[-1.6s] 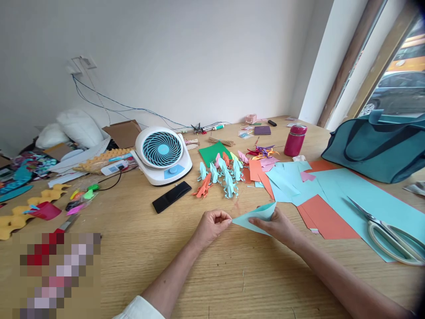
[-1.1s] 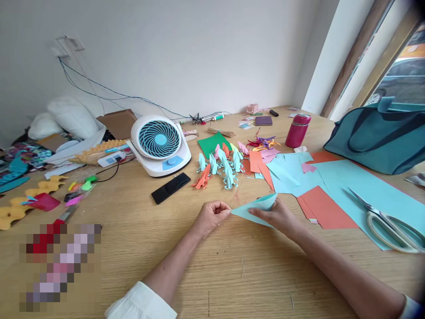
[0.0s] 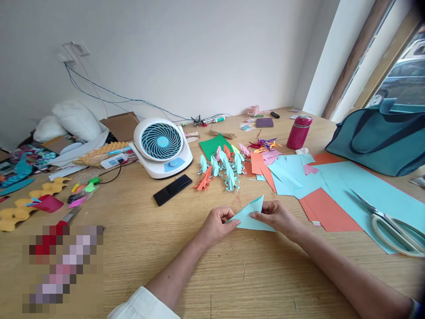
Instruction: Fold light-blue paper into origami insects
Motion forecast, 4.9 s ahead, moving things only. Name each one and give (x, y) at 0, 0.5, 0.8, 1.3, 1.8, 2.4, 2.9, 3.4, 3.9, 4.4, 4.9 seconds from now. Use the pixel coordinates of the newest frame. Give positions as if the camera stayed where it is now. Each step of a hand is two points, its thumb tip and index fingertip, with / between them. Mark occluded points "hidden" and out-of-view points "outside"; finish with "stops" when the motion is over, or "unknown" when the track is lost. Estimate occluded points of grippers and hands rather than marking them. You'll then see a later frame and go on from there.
folded light-blue paper triangle: (251, 218) (250, 215) (249, 220) (250, 224) (248, 232) (244, 236) (246, 237) (245, 239) (246, 243) (244, 234) (243, 225)
left hand: (241, 222)/(231, 225) (241, 220)/(230, 224) (244, 221)/(235, 226) (242, 224)/(232, 229) (248, 229)/(236, 232) (246, 226)/(234, 232) (246, 226)/(232, 231) (246, 227)/(231, 232) (250, 231)/(242, 235) (242, 219)/(238, 229) (240, 213)/(236, 224)
right hand: (249, 218)/(252, 222) (255, 208)/(260, 224) (248, 216)/(253, 227) (245, 220)/(248, 226) (251, 212)/(258, 224) (243, 229)/(251, 229) (243, 222)/(253, 227) (248, 211)/(251, 221) (248, 215)/(254, 227) (242, 227)/(254, 232) (245, 219)/(257, 227)

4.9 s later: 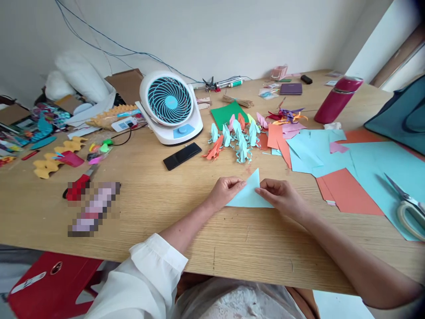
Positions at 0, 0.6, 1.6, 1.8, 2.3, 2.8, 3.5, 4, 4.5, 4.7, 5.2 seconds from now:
folded light-blue paper triangle: (251, 194) (263, 178) (263, 175) (262, 174) (248, 185) (242, 195) (242, 199) (243, 198) (243, 199) (241, 201) (241, 202)
left hand: (250, 183)/(244, 193) (244, 178)/(239, 185) (227, 164)/(230, 170) (231, 167)/(233, 173) (233, 171)/(226, 179) (241, 179)/(237, 183) (252, 201)/(249, 188) (247, 204)/(252, 188) (249, 202)/(252, 191) (248, 202)/(251, 198) (249, 203)/(239, 209)
right hand: (255, 189)/(265, 198) (269, 173)/(276, 184) (270, 172)/(276, 185) (270, 172)/(276, 186) (253, 193)/(260, 202) (254, 195)/(251, 189) (254, 200)/(256, 200) (262, 218)/(248, 215) (259, 220)/(246, 214) (260, 220)/(251, 216) (260, 220)/(253, 216)

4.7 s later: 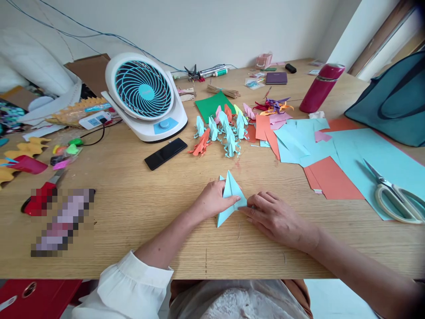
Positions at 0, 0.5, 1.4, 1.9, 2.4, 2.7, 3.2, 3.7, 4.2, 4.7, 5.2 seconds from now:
folded light-blue paper triangle: (231, 198) (231, 199) (235, 209) (232, 204) (237, 208) (237, 207) (237, 210) (236, 212) (237, 223) (234, 217) (225, 204)
left hand: (239, 198)/(241, 194) (239, 199)/(230, 206) (238, 198)/(240, 200) (237, 202)/(235, 202) (233, 214)/(239, 194) (230, 218)/(236, 188) (230, 220)/(235, 209) (229, 226)/(241, 224) (236, 246)/(240, 223) (241, 247)/(238, 207) (232, 219)/(232, 203)
right hand: (251, 216)/(242, 213) (251, 216)/(244, 213) (254, 225)/(243, 216) (259, 220)/(250, 218) (257, 222)/(240, 220) (253, 227)/(237, 223) (259, 226)/(243, 225) (269, 224)/(253, 216) (273, 225)/(258, 217) (280, 239)/(273, 241) (241, 281)/(231, 247)

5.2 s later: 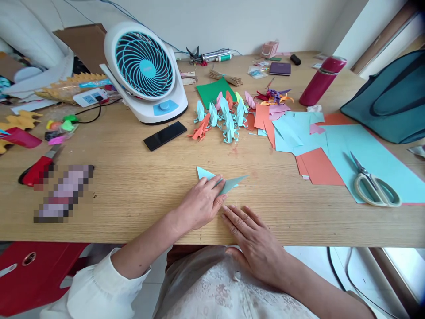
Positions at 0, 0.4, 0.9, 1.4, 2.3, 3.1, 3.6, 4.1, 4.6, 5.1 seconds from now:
folded light-blue paper triangle: (220, 183) (229, 193) (226, 195) (229, 190) (237, 182) (234, 192) (234, 193) (232, 193) (236, 191) (233, 201)
left hand: (226, 196)/(227, 183) (221, 201)/(230, 190) (232, 191)/(230, 183) (238, 181)/(235, 183) (237, 174)/(238, 173) (236, 216)/(242, 196) (240, 231)/(241, 194) (241, 234)/(244, 193) (253, 221)/(248, 191) (249, 243)/(249, 196)
right hand: (230, 246)/(224, 219) (299, 223)/(297, 215) (248, 182)/(242, 174) (241, 182)/(245, 186) (251, 170)/(252, 174) (257, 197)/(249, 192) (258, 208)/(250, 188) (255, 210)/(251, 186) (259, 206)/(260, 181) (252, 199)/(255, 192)

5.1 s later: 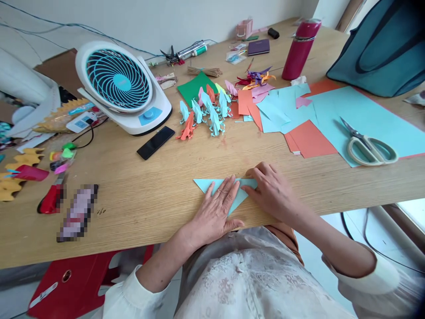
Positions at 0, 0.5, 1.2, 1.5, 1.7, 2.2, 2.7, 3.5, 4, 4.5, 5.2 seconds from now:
folded light-blue paper triangle: (227, 191) (230, 198) (227, 178) (222, 185) (229, 215) (238, 189) (235, 189) (242, 194) (250, 213) (245, 220) (237, 217)
large white-handled scissors: (364, 144) (364, 144) (364, 144) (364, 144) (364, 144) (364, 144) (364, 144) (365, 144) (301, 179) (292, 194) (277, 218)
left hand: (247, 226)/(240, 183) (236, 198)/(232, 184) (231, 181)/(210, 139) (235, 192)/(232, 190) (226, 193)/(236, 187) (203, 185)/(217, 162) (240, 187)/(232, 182) (248, 182)/(239, 178) (251, 190)/(242, 188) (246, 195)/(239, 192) (237, 201)/(234, 203)
right hand: (245, 185)/(248, 179) (246, 192)/(248, 187) (249, 186)/(255, 193) (251, 187)/(251, 187) (263, 181)/(259, 188) (247, 185)/(244, 184) (246, 187)/(245, 186) (361, 146)/(378, 150) (302, 194)/(297, 188) unknown

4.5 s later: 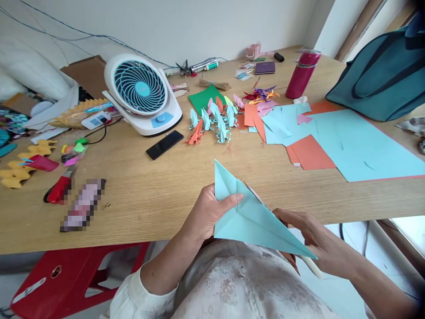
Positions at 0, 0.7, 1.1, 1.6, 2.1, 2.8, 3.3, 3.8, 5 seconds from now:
folded light-blue paper triangle: (247, 219) (240, 217) (238, 217) (240, 219) (240, 219) (242, 218) (222, 191) (224, 183) (237, 173)
large white-handled scissors: (292, 202) (276, 223) (276, 223) (274, 221) (275, 220) (280, 212) (331, 184) (375, 160) (375, 160)
left hand: (249, 196)/(242, 194) (240, 201)/(237, 203) (240, 202)/(237, 204) (242, 206)/(239, 207) (242, 207)/(240, 207) (245, 204)/(242, 204) (226, 177)/(222, 177) (229, 168)/(225, 169) (224, 148)/(229, 148)

